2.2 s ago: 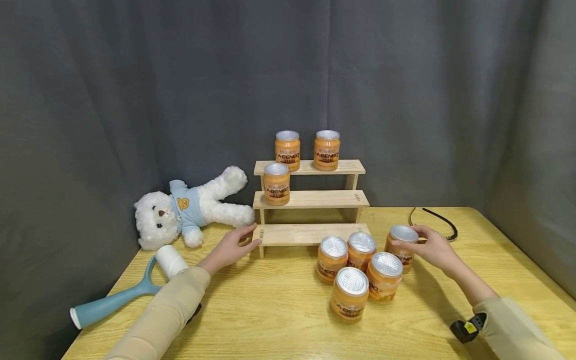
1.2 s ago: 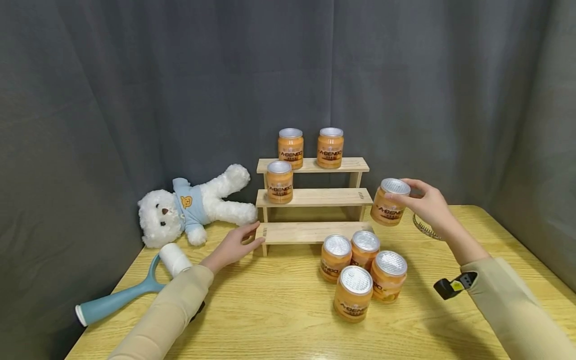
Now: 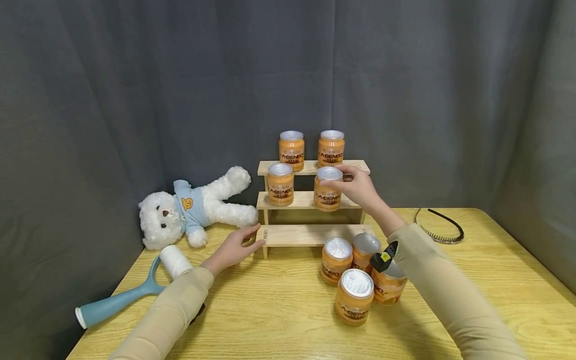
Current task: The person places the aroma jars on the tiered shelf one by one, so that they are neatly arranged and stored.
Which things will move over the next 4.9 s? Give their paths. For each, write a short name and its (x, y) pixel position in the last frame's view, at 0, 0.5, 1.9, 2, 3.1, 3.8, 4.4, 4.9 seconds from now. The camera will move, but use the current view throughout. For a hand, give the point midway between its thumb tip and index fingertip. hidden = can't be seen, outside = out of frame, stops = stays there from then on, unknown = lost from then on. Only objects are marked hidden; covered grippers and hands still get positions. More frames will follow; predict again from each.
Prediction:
orange aroma jar: (328, 189) (319, 186) (314, 184) stops
orange aroma jar: (389, 280) (389, 280) (389, 280) (389, 280) (389, 280) (389, 280) (394, 277) (401, 273)
right hand: (327, 174) (320, 174) (317, 174) (318, 174) (358, 210) (376, 246) (384, 254) (393, 252)

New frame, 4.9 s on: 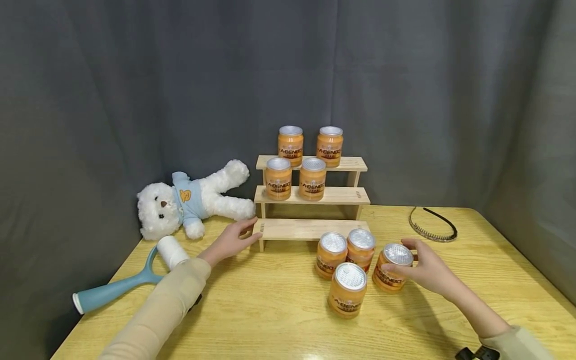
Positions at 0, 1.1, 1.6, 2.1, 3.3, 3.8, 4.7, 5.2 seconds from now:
orange aroma jar: (393, 268) (400, 251) (394, 221) (374, 201) (350, 183) (345, 181) stops
right hand: (387, 248) (397, 231) (394, 204) (376, 183) (353, 169) (349, 168) (350, 173) (355, 188)

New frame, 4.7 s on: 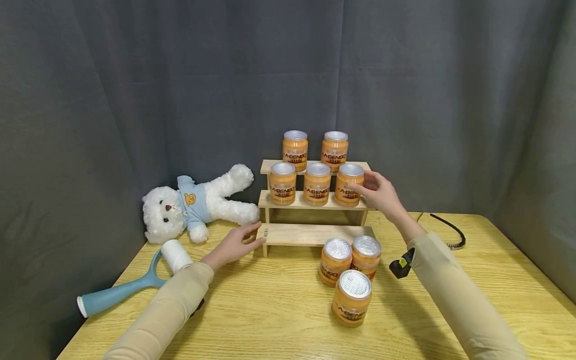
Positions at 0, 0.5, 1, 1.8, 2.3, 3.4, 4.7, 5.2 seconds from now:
orange aroma jar: (364, 258) (364, 258) (364, 258) (367, 258) (372, 261) (373, 259) (369, 218) (333, 207)
right hand: (355, 177) (360, 193) (360, 220) (364, 240) (370, 242) (368, 242) (367, 200) (330, 187)

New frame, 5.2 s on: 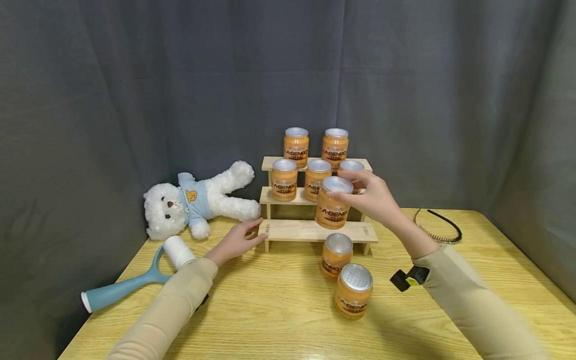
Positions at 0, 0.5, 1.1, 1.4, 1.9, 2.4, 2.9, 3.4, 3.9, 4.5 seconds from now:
orange aroma jar: (334, 203) (301, 201) (283, 205) (282, 210) (283, 216) stops
right hand: (332, 184) (301, 181) (283, 189) (282, 194) (281, 200) (281, 203) (282, 201) (292, 198) (315, 213) (337, 241)

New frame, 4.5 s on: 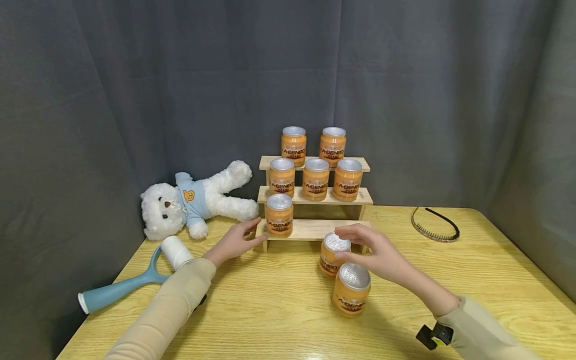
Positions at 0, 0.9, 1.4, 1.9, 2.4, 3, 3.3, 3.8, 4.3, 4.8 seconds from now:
orange aroma jar: (352, 289) (354, 288) (360, 287) (359, 287) (363, 281) (368, 268) (372, 252) (369, 230) (353, 216) (333, 211)
right hand: (335, 240) (348, 269) (354, 269) (355, 270) (359, 264) (364, 252) (367, 236) (365, 214) (350, 201) (332, 196)

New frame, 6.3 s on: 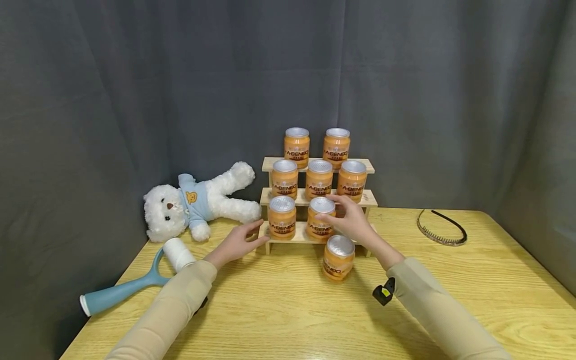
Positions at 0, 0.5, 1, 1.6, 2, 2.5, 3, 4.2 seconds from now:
orange aroma jar: (338, 258) (338, 258) (338, 258) (338, 258) (338, 258) (342, 261) (342, 262) (353, 249)
right hand: (321, 204) (320, 204) (328, 207) (334, 234) (335, 241) (339, 243) (338, 249) (351, 230)

